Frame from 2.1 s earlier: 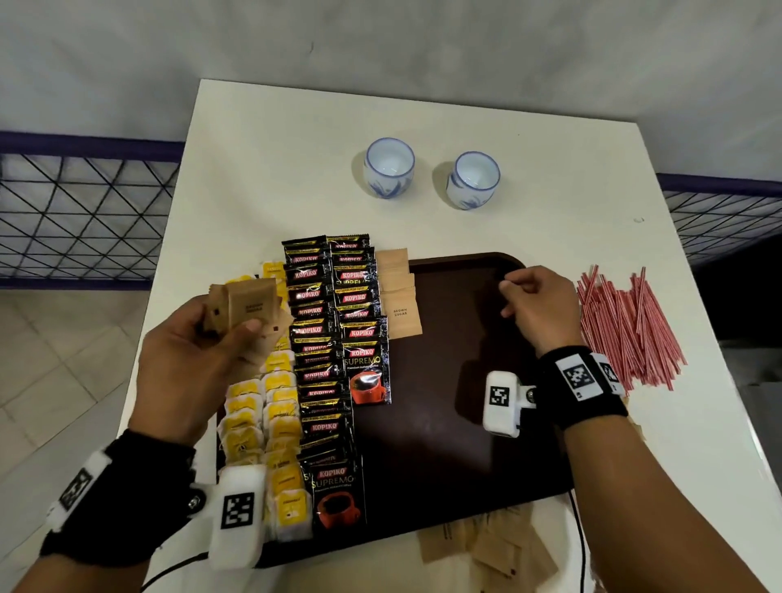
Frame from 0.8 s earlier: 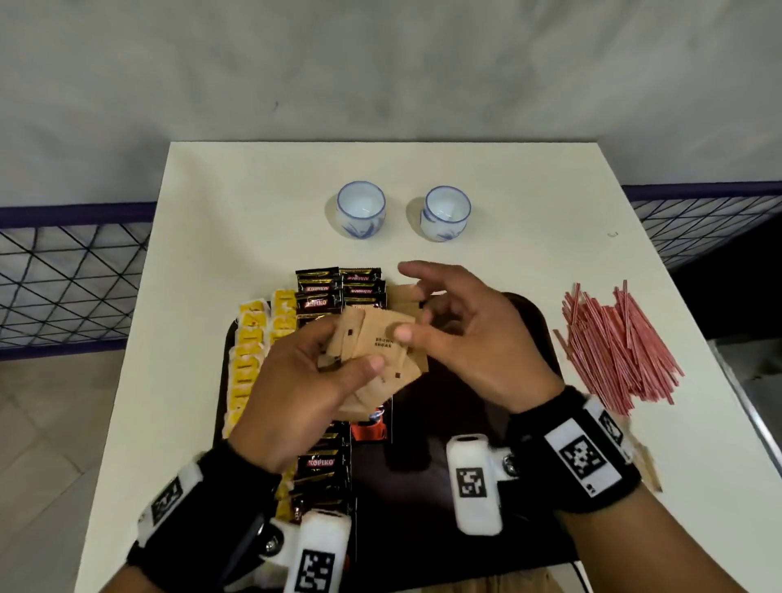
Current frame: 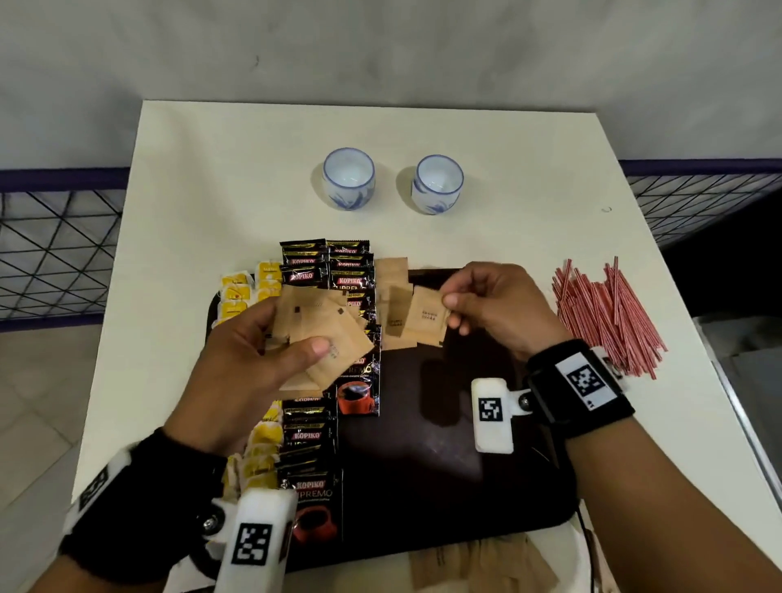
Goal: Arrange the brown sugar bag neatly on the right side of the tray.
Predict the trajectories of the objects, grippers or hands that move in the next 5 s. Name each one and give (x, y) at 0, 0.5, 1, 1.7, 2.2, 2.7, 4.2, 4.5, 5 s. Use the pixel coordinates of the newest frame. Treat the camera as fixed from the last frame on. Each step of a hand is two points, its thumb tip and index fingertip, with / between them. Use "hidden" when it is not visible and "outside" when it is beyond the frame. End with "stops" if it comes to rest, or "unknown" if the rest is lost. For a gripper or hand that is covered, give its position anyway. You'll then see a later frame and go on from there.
stack of brown sugar packets: (318, 337) (320, 361) (324, 360) (340, 344) (336, 341) (321, 350) (318, 361) (330, 363) (352, 359)
brown sugar packet: (425, 315) (397, 338) (397, 333) hidden hidden (395, 337) hidden hidden hidden
brown sugar packet: (335, 344) (338, 367) (344, 367) (362, 352) (394, 362) (430, 348) (397, 341) (396, 340) hidden
brown sugar packet: hidden hidden hidden hidden (346, 337) (337, 346) (331, 361) (343, 359) (381, 354)
brown sugar packet: hidden hidden hidden hidden (326, 385) (310, 395) (306, 409) (320, 408) (341, 412)
left hand: (323, 349)/(322, 306) (327, 373)/(327, 332) (333, 370)/(333, 329) (353, 355)/(348, 314) (340, 332)/(347, 310) (321, 344)/(330, 317) (318, 361)/(326, 336) (332, 361)/(339, 335) (364, 364)/(367, 338)
right hand: (448, 300)/(444, 298) (411, 314)/(410, 313) (410, 309)/(410, 308) (385, 352)/(395, 346) (408, 356)/(393, 322) (446, 345)/(450, 338) (415, 345)/(415, 346) (408, 324)/(410, 323) (385, 358)/(398, 345)

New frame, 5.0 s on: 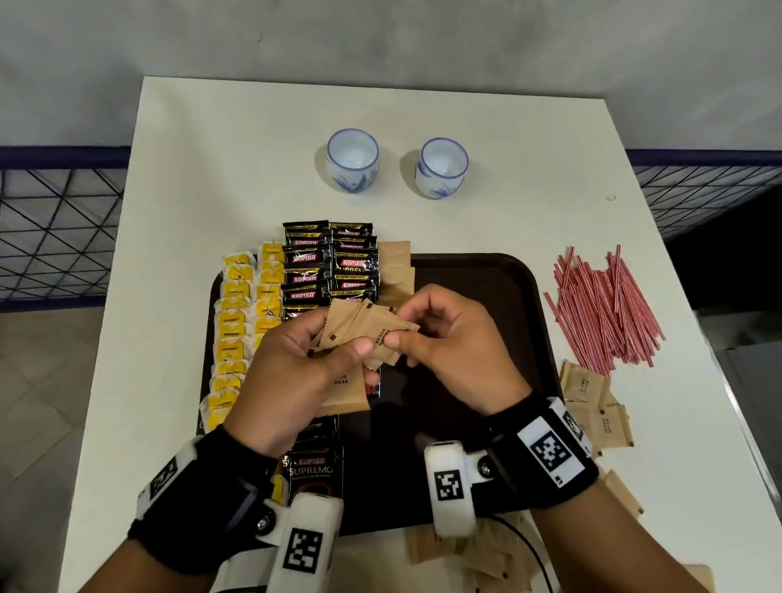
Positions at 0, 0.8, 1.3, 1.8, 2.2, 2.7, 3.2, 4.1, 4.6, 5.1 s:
stack of brown sugar packets: (354, 339) (323, 344) (304, 348) (309, 352) (314, 352) (344, 343) (329, 353) (307, 365) (309, 369) (322, 369)
brown sugar packet: (384, 335) (420, 317) (412, 343) (399, 340) (398, 339) (399, 342) (399, 345) hidden hidden hidden
brown sugar packet: hidden (356, 333) (335, 339) (339, 343) (349, 344) (386, 333) (423, 304) (399, 358) (399, 361) (401, 372)
brown sugar packet: hidden (306, 330) (283, 337) (288, 341) (298, 340) (333, 333) (321, 332) (298, 345) (300, 350) (316, 351)
brown sugar packet: (343, 390) (318, 386) (297, 394) (301, 399) (310, 402) (347, 397) (332, 397) (309, 410) (310, 413) (323, 412)
left hand: (367, 344)/(369, 319) (335, 338)/(338, 317) (311, 344)/(315, 318) (318, 349)/(319, 325) (330, 349)/(331, 326) (363, 340)/(367, 322) (335, 336)/(351, 324) (311, 350)/(328, 339) (312, 355)/(328, 342) (309, 352)/(343, 346)
right hand: (387, 340)/(400, 326) (427, 319)/(437, 287) (425, 322)/(420, 316) (408, 317)/(402, 312) (411, 313)/(408, 311) (385, 354)/(394, 345) (440, 310)/(440, 301) (416, 342)/(416, 343) (416, 332)/(420, 326) (413, 321)/(416, 305)

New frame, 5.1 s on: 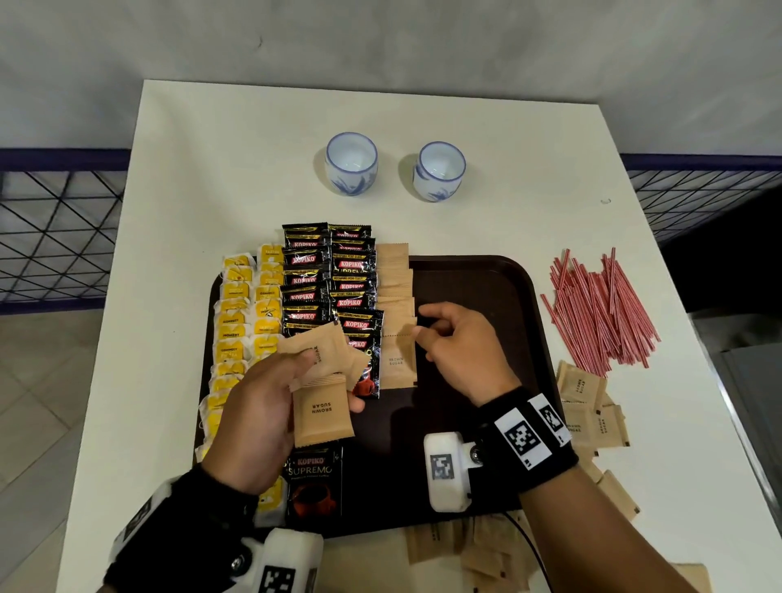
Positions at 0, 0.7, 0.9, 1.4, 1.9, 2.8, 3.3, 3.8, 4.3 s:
stack of brown sugar packets: (321, 369) (338, 367) (337, 367) (317, 370) (298, 382) hidden hidden hidden hidden
brown sugar packet: (315, 351) (373, 359) (376, 367) (414, 349) (404, 381) (397, 399) (397, 399) hidden hidden
brown sugar packet: hidden hidden hidden (334, 356) (311, 367) (363, 365) (410, 372) (402, 396) (401, 393)
brown sugar packet: (323, 412) (335, 413) (335, 416) (306, 414) (279, 427) (326, 436) (319, 447) (318, 455) (359, 446)
left hand: (309, 352)/(342, 347) (362, 359)/(365, 348) (366, 365)/(368, 350) (322, 346)/(342, 341) (298, 366)/(311, 361) (350, 375)/(350, 367) (336, 402)/(348, 385) (323, 421)/(333, 407) (342, 416)/(342, 396)
right hand: (411, 322)/(414, 307) (387, 362)/(395, 362) (389, 361)/(393, 355) (436, 337)/(433, 337) (421, 365)/(419, 365) (396, 374)/(396, 357) (436, 355)/(425, 353) (417, 374)/(415, 375) (413, 363)/(416, 361)

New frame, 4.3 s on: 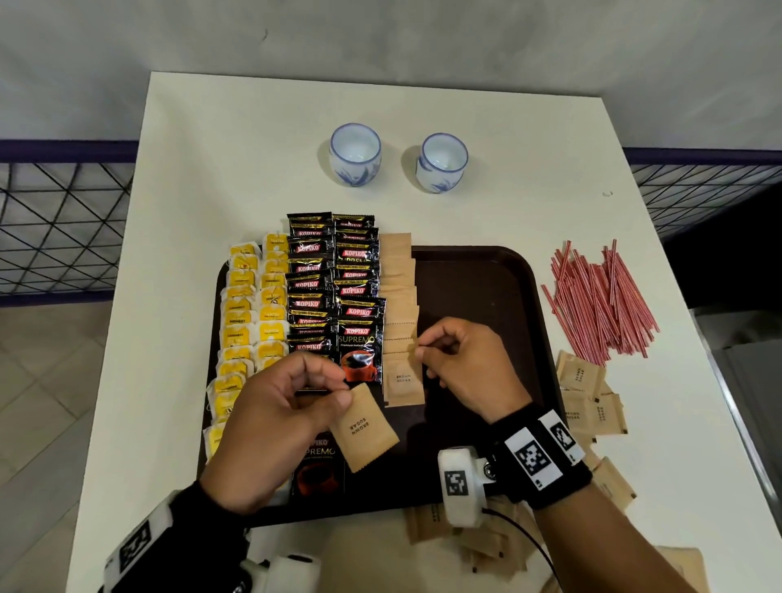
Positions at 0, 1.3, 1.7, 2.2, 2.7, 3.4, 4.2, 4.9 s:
brown sugar packet: (362, 428) (410, 398) stops
brown sugar packet: (684, 569) (684, 569) (684, 569) (684, 569) (659, 569) hidden hidden hidden
handful of brown sugar packets: (589, 395) (589, 395) (589, 395) (589, 395) (589, 395) (576, 396) (563, 423) (552, 429)
left hand: (345, 398)/(345, 379) (354, 442)/(368, 424) (400, 483)/(412, 469) (432, 580)/(448, 558) outside/(491, 559) (508, 541)/(510, 512) (464, 486)/(488, 474) (466, 489)/(489, 476)
right hand: (415, 350)/(418, 348) (414, 370)/(410, 371) (446, 359)/(448, 345) (635, 477)/(652, 454) (641, 585)/(665, 545) (582, 450)/(585, 394) (545, 491)/(564, 404) (559, 445)/(545, 403)

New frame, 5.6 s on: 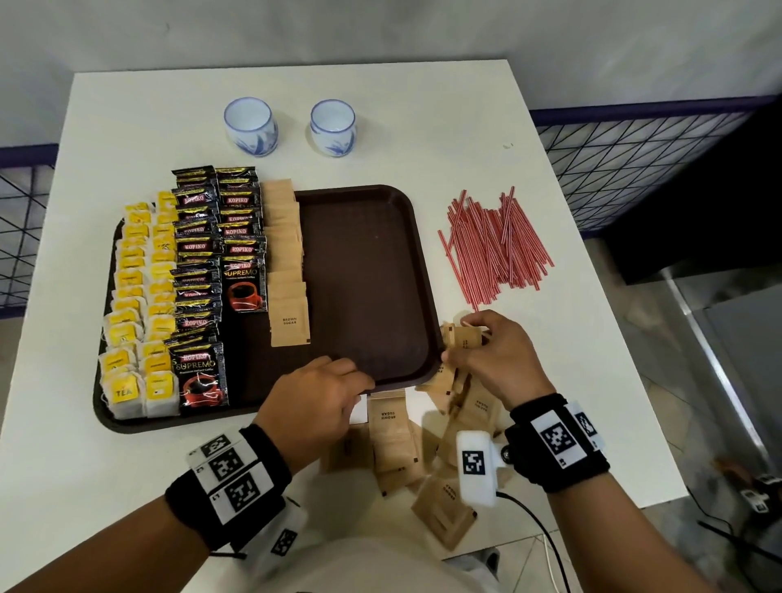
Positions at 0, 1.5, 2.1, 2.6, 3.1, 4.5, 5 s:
handful of brown sugar packets: (457, 355) (334, 328) (304, 320) (245, 313) (167, 334) (216, 342) (207, 349)
brown sugar packet: hidden hidden hidden (289, 322) (290, 341) (273, 336) hidden
brown sugar packet: hidden (332, 291) (296, 285) (230, 270) (151, 294) (281, 297) (277, 349)
brown sugar packet: hidden (321, 362) (285, 351) (235, 334) (156, 358) (213, 359) (204, 367)
left hand: (357, 399)/(372, 393) (329, 317)/(323, 278) (292, 297)/(292, 276) (223, 283)/(220, 269) (136, 310)/(140, 296) (201, 324)/(198, 291) (193, 332)/(187, 299)
right hand: (446, 355)/(458, 323) (320, 291)/(342, 297) (292, 315)/(297, 286) (293, 304)/(304, 303) (302, 324)/(298, 325) (314, 287)/(311, 286) (301, 328)/(288, 333)

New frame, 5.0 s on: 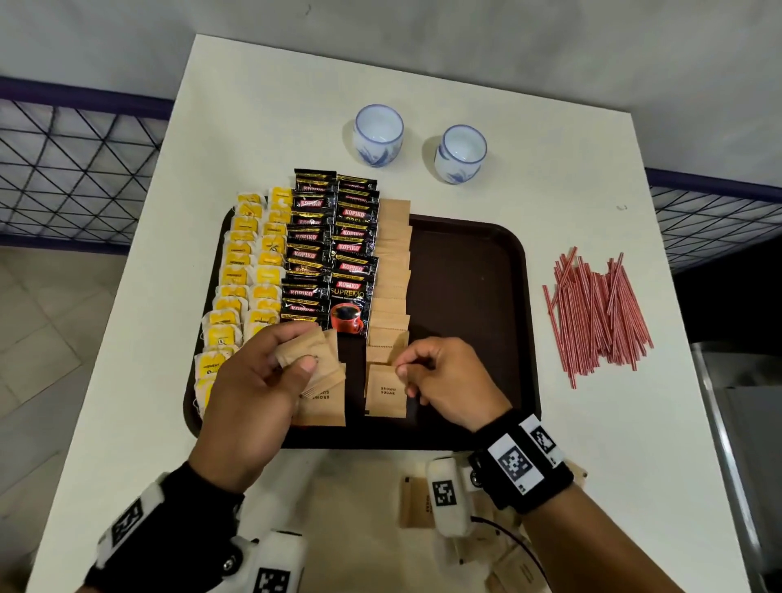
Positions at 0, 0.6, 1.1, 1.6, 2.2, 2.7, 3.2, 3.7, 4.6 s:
handful of brown sugar packets: (315, 377) (352, 388) (375, 388) (335, 383) (331, 409) (343, 402) (347, 403) hidden hidden
brown sugar packet: (307, 353) (351, 367) (382, 367) (402, 367) (385, 399) (386, 398) (388, 397) hidden hidden
brown sugar packet: hidden hidden hidden (338, 363) (335, 388) (347, 381) (352, 384) (383, 378) (383, 415)
brown sugar packet: (320, 402) (348, 419) (368, 418) (331, 409) (326, 433) (337, 425) (339, 426) (349, 420) (342, 394)
left hand: (308, 358)/(317, 328) (352, 374)/(353, 341) (368, 385)/(372, 336) (334, 388)/(341, 338) (326, 406)/(337, 362) (339, 397)/(354, 355) (344, 400)/(355, 355) (351, 394)/(367, 350) (329, 371)/(343, 357)
right hand: (401, 366)/(393, 373) (389, 353)/(394, 350) (399, 358)/(393, 343) (422, 351)/(420, 352) (401, 381)/(400, 383) (402, 380)/(405, 379) (402, 376)/(414, 369) (404, 367)/(402, 367) (392, 398)/(388, 394)

